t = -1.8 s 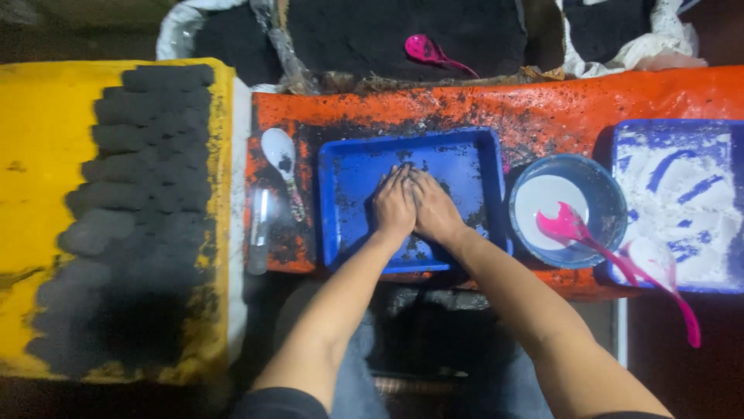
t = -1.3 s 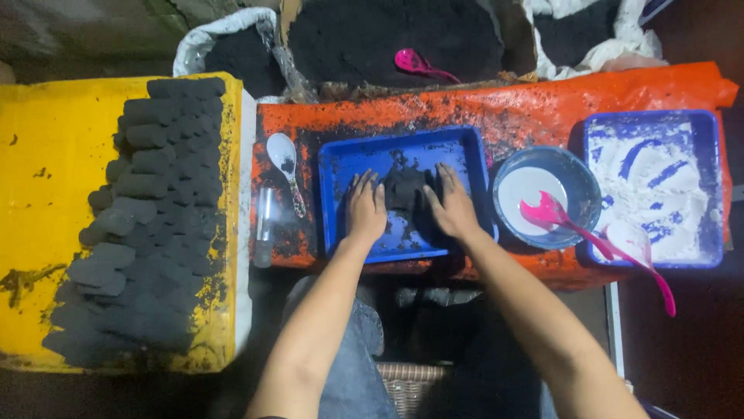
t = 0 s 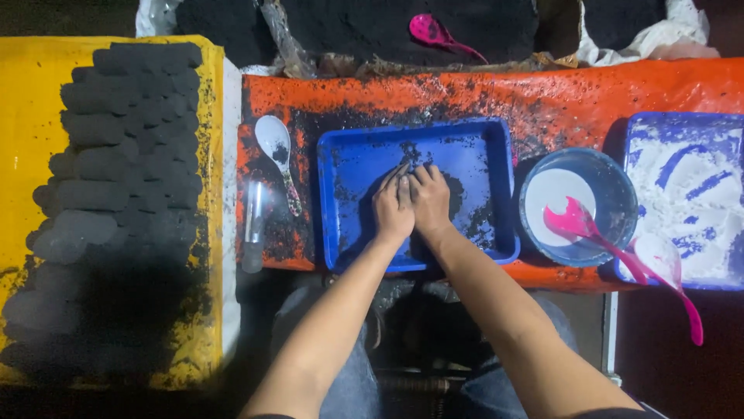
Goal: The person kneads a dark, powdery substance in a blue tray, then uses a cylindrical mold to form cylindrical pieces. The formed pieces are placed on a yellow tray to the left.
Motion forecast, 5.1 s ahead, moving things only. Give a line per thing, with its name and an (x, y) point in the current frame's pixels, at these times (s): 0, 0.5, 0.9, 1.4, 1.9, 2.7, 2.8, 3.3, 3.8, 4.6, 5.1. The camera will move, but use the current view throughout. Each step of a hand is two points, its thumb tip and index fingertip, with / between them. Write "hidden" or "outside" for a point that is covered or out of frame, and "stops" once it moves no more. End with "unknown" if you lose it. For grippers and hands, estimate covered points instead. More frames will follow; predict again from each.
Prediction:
left hand: (403, 176)/(408, 168) (403, 175)/(408, 172) (385, 175)/(393, 166) (407, 175)/(413, 165) (403, 175)/(408, 159) (407, 175)/(409, 156) (410, 181)/(413, 158) (420, 175)/(411, 177) (419, 163)/(411, 178) (404, 183)/(406, 159) (400, 190)/(408, 158)
right hand: (402, 181)/(407, 185) (404, 175)/(411, 185) (446, 181)/(452, 157) (415, 182)/(416, 165) (414, 178)/(416, 183) (420, 169)/(417, 164) (425, 183)/(421, 169) (422, 207)/(423, 172) (423, 206)/(424, 169) (405, 182)/(409, 160) (412, 177)/(421, 185)

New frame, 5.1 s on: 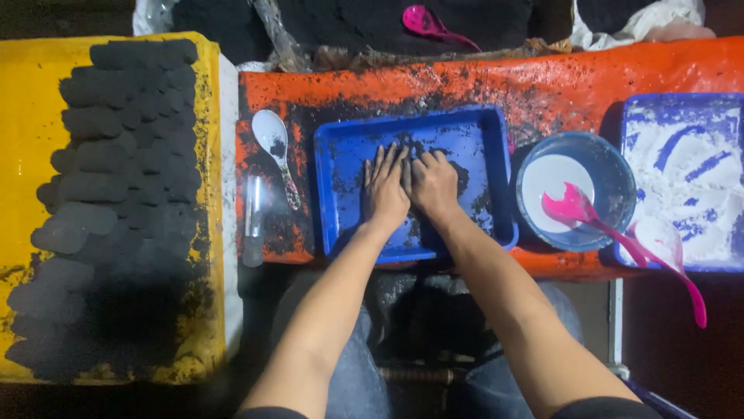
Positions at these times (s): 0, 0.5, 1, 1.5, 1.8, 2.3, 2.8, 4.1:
dark powdery mixture: (412, 186) (412, 182) (423, 186) (422, 186) (425, 186) (429, 185) (425, 188) (429, 200)
left hand: (397, 179)/(404, 147) (395, 172)/(393, 150) (407, 168)/(414, 158) (410, 170)/(413, 162) (411, 169)/(414, 163) (404, 169)/(416, 170) (403, 170)/(414, 164) (435, 239)/(425, 163)
right hand: (408, 166)/(417, 174) (417, 174)/(419, 152) (413, 151)/(422, 157) (418, 160)/(426, 169) (422, 156)/(426, 162) (429, 176)/(436, 181) (426, 167)/(427, 167) (447, 243)/(438, 158)

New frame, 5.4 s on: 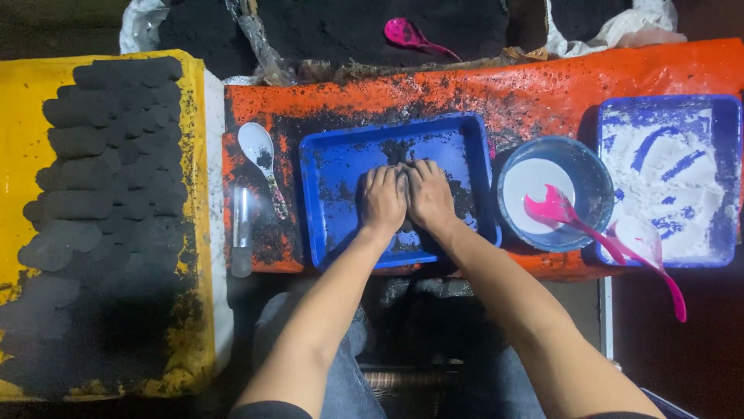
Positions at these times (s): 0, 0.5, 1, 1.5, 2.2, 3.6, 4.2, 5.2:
left hand: (404, 177)/(399, 172) (403, 165)/(396, 181) (400, 179)/(395, 180) (403, 184)/(400, 167) (399, 170)/(391, 185) (383, 178)/(379, 168) (414, 175)/(392, 146) (391, 195)/(384, 169)
right hand: (401, 181)/(407, 176) (408, 170)/(413, 178) (422, 182)/(414, 168) (406, 181)/(408, 157) (405, 171)/(412, 177) (402, 165)/(406, 155) (416, 176)/(422, 165) (408, 188)/(419, 159)

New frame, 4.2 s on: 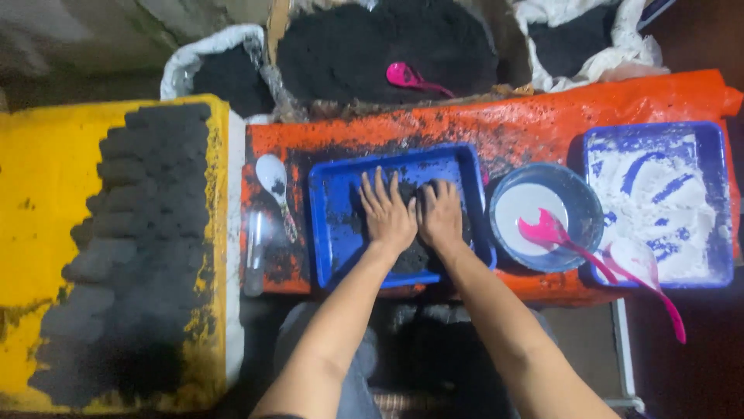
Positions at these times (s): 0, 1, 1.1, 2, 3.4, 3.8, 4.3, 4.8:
left hand: (415, 200)/(394, 174) (394, 218)/(387, 194) (394, 215)/(392, 193) (402, 209)/(390, 194) (394, 212)/(400, 186) (400, 204)/(400, 198) (397, 206)/(397, 202) (404, 199)/(397, 184)
right hand: (417, 201)/(422, 190) (409, 211)/(419, 185) (403, 217)/(413, 183) (404, 214)/(410, 187) (412, 221)/(403, 188) (414, 202)/(406, 197) (416, 217)/(413, 190) (421, 196)/(418, 180)

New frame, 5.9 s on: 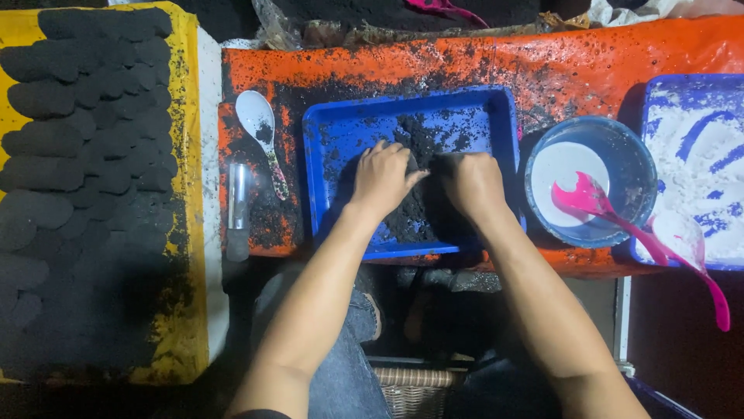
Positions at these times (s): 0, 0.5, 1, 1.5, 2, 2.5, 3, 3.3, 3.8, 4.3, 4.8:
left hand: (420, 176)/(409, 159) (401, 190)/(402, 171) (408, 178)/(405, 162) (401, 177)/(404, 165) (410, 169)/(414, 145) (404, 201)/(376, 159) (393, 183)/(392, 175) (416, 173)/(410, 146) (413, 155)/(398, 171) (421, 209)/(405, 151) (416, 184)/(400, 170)
right hand: (446, 174)/(450, 168) (454, 188)/(455, 184) (437, 175)/(427, 151) (428, 171)/(416, 163) (426, 180)/(426, 140) (449, 213)/(457, 157) (456, 168)/(462, 166) (417, 192)/(418, 143) (414, 168)/(419, 172) (440, 243)/(429, 159) (424, 198)/(422, 157)

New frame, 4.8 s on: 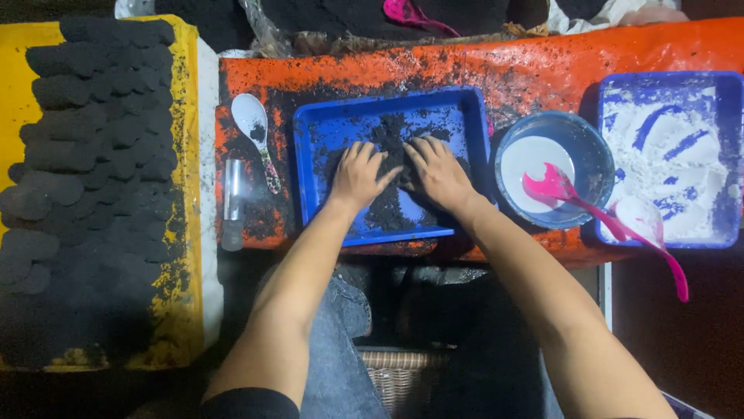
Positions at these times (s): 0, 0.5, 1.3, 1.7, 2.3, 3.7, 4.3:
left hand: (398, 171)/(384, 158) (391, 162)/(375, 169) (382, 146)/(367, 156) (381, 144)/(364, 160) (359, 131)/(356, 160) (386, 145)/(377, 154) (393, 145)/(383, 147)
right hand: (407, 185)/(403, 146) (406, 176)/(414, 162) (395, 164)/(402, 164) (403, 158)/(415, 129) (405, 171)/(411, 136) (407, 162)/(411, 136) (410, 158)/(415, 141)

